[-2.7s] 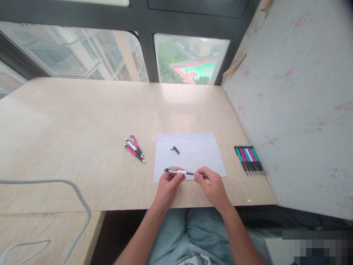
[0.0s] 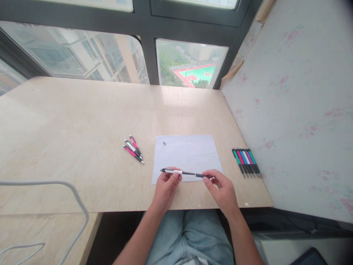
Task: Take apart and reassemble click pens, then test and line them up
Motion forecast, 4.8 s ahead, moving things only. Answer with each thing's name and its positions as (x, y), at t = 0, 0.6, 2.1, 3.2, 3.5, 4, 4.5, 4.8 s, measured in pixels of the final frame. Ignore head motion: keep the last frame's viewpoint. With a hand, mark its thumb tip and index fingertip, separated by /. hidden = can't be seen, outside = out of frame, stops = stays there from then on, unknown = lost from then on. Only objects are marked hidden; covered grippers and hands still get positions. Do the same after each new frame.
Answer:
white click pen: (177, 172) (179, 174) (174, 172) (182, 175) (180, 173) (181, 175) (179, 172) (183, 176)
black pen grip sleeve: (200, 175) (192, 176) (184, 173) (193, 177) (190, 174) (191, 175) (189, 179) (185, 187)
silver pen tip cone: (164, 144) (164, 144) hidden hidden (199, 174) (195, 182) (191, 190) (188, 195)
left hand: (177, 173)/(177, 171) (180, 175)/(180, 172) (174, 173)/(176, 171) (183, 177)/(183, 174) (180, 175)/(180, 171) (181, 176)/(181, 173) (180, 174)/(179, 167) (183, 175)/(184, 171)
right hand: (205, 178)/(203, 176) (194, 179)/(192, 176) (190, 162)/(190, 162) (200, 171)/(198, 170) (198, 177)/(196, 175) (199, 173)/(200, 184) (196, 178)/(197, 191) (194, 173)/(192, 162)

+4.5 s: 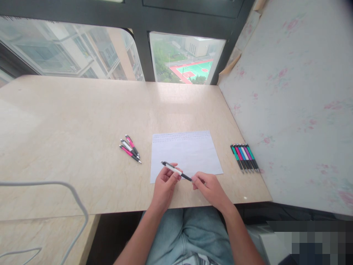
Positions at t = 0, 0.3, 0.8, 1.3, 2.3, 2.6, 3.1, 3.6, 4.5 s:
white click pen: (177, 171) (181, 175) (186, 175) (190, 167) (211, 158) (210, 159) (211, 158) (210, 159) (214, 158)
black pen grip sleeve: (186, 177) (183, 186) (184, 187) (188, 177) (206, 164) (204, 165) (205, 164) (204, 164) (208, 164)
silver pen tip cone: (188, 190) (186, 195) (182, 196) (185, 187) (202, 170) (200, 171) (200, 169) (199, 169) (203, 170)
left hand: (177, 173)/(176, 166) (181, 174)/(182, 169) (186, 177)/(188, 174) (188, 179)/(189, 177) (180, 174)/(183, 173) stops
right hand: (194, 177)/(196, 189) (191, 171)/(190, 160) (187, 168)/(188, 159) (190, 171)/(195, 151) (212, 159)/(221, 147) (210, 159)/(220, 148) (212, 159)/(222, 148) (211, 159)/(222, 149) (214, 158)/(220, 149)

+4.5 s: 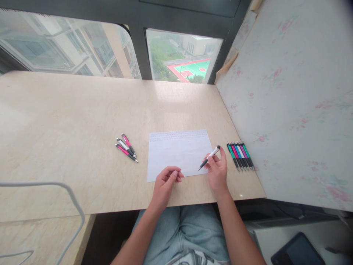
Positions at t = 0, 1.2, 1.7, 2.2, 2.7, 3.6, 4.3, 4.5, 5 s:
white click pen: (210, 157) (219, 139) (219, 140) (221, 138) (220, 139) (223, 138) (228, 140) (230, 142) (220, 164)
black pen grip sleeve: (205, 163) hidden hidden hidden hidden hidden hidden hidden (214, 173)
silver pen tip cone: (200, 169) (208, 140) (207, 140) (210, 140) (208, 140) (210, 140) (212, 138) (214, 140) (211, 179)
right hand: (211, 157)/(217, 148) (209, 135)/(210, 142) (210, 135)/(211, 142) (212, 135)/(212, 142) (211, 135)/(212, 142) (213, 135)/(213, 142) (217, 133)/(215, 140) (224, 133)/(218, 139) (211, 159)/(226, 150)

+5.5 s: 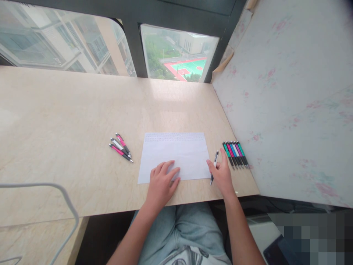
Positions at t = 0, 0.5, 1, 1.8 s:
white click pen: (215, 166) (219, 160) (215, 160) (224, 154)
right hand: (209, 161)/(220, 150) (219, 162)/(220, 155) (218, 163)/(217, 158) (227, 158)/(228, 160)

